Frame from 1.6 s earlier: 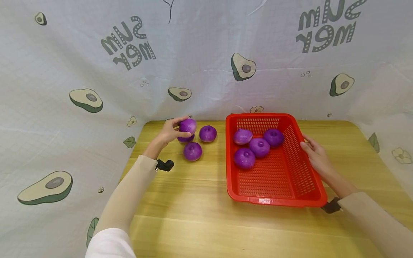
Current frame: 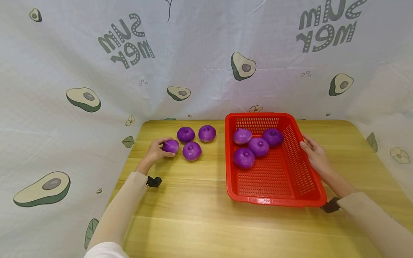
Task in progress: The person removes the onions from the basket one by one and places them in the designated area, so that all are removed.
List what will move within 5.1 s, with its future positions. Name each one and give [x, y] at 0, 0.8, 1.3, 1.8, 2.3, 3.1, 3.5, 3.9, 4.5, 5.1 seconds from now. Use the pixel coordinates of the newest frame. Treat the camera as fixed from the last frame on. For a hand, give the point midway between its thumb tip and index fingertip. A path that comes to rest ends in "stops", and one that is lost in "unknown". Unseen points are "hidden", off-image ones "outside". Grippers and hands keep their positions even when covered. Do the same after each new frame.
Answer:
purple onion: [244, 158] [244, 158] [244, 158] [244, 158] [244, 158] [244, 158] [247, 159] [249, 161] [252, 163] [261, 162]
left hand: [180, 147] [182, 140] [205, 127] [234, 126] [259, 133] [261, 146] [258, 151] [260, 156] [265, 160] [274, 156]

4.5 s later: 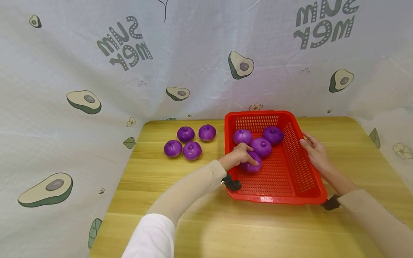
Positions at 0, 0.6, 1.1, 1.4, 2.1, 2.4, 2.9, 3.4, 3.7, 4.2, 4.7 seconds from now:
purple onion: [251, 162] [260, 160] [249, 141] [231, 129] [190, 117] [180, 120] [168, 126] [165, 132] [166, 135] stops
left hand: [265, 158] [274, 154] [261, 134] [241, 122] [198, 110] [187, 114] [174, 120] [171, 126] [171, 129] [171, 130] [171, 124]

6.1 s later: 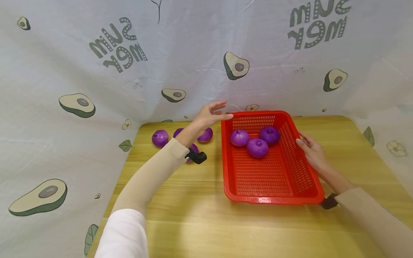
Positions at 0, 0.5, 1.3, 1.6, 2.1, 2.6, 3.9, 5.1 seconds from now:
purple onion: [257, 148] [257, 148] [258, 148] [258, 147] [259, 147] [261, 145] [233, 122] [165, 134]
left hand: [238, 108] [263, 120] [274, 139] [273, 142] [272, 145] [274, 143] [245, 120] [174, 132]

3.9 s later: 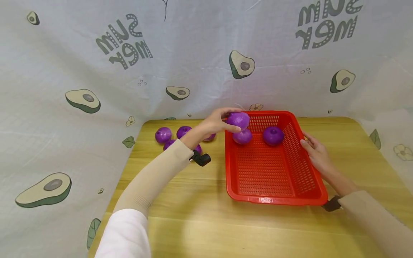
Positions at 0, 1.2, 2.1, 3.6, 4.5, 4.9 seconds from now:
purple onion: [238, 122] [169, 132] [153, 148] [156, 154] stops
left hand: [250, 120] [178, 130] [161, 146] [181, 125] [240, 112] [266, 119]

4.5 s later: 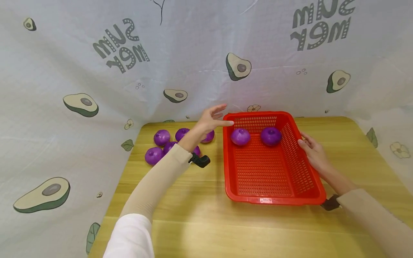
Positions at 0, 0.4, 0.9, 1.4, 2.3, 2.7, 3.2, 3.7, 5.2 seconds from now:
dark purple onion: [271, 136] [271, 136] [271, 136] [271, 136] [272, 136] [272, 136] [273, 136] [275, 132] [243, 129]
left hand: [238, 114] [263, 120] [277, 126] [281, 130] [280, 134] [282, 134] [283, 133] [286, 128] [249, 125]

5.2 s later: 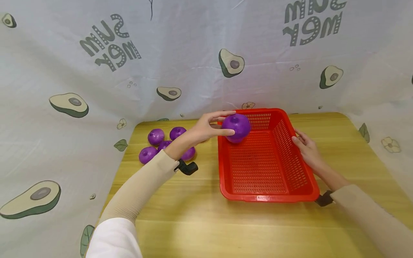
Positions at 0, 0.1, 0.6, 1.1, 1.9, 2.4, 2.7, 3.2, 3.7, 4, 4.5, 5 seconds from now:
dark purple onion: [236, 126] [230, 128] [204, 140] [185, 152] [177, 170] [177, 173] stops
left hand: [242, 122] [236, 123] [210, 136] [190, 149] [183, 168] [184, 171] [184, 172] [181, 166] [187, 139] [203, 123] [227, 116] [243, 118]

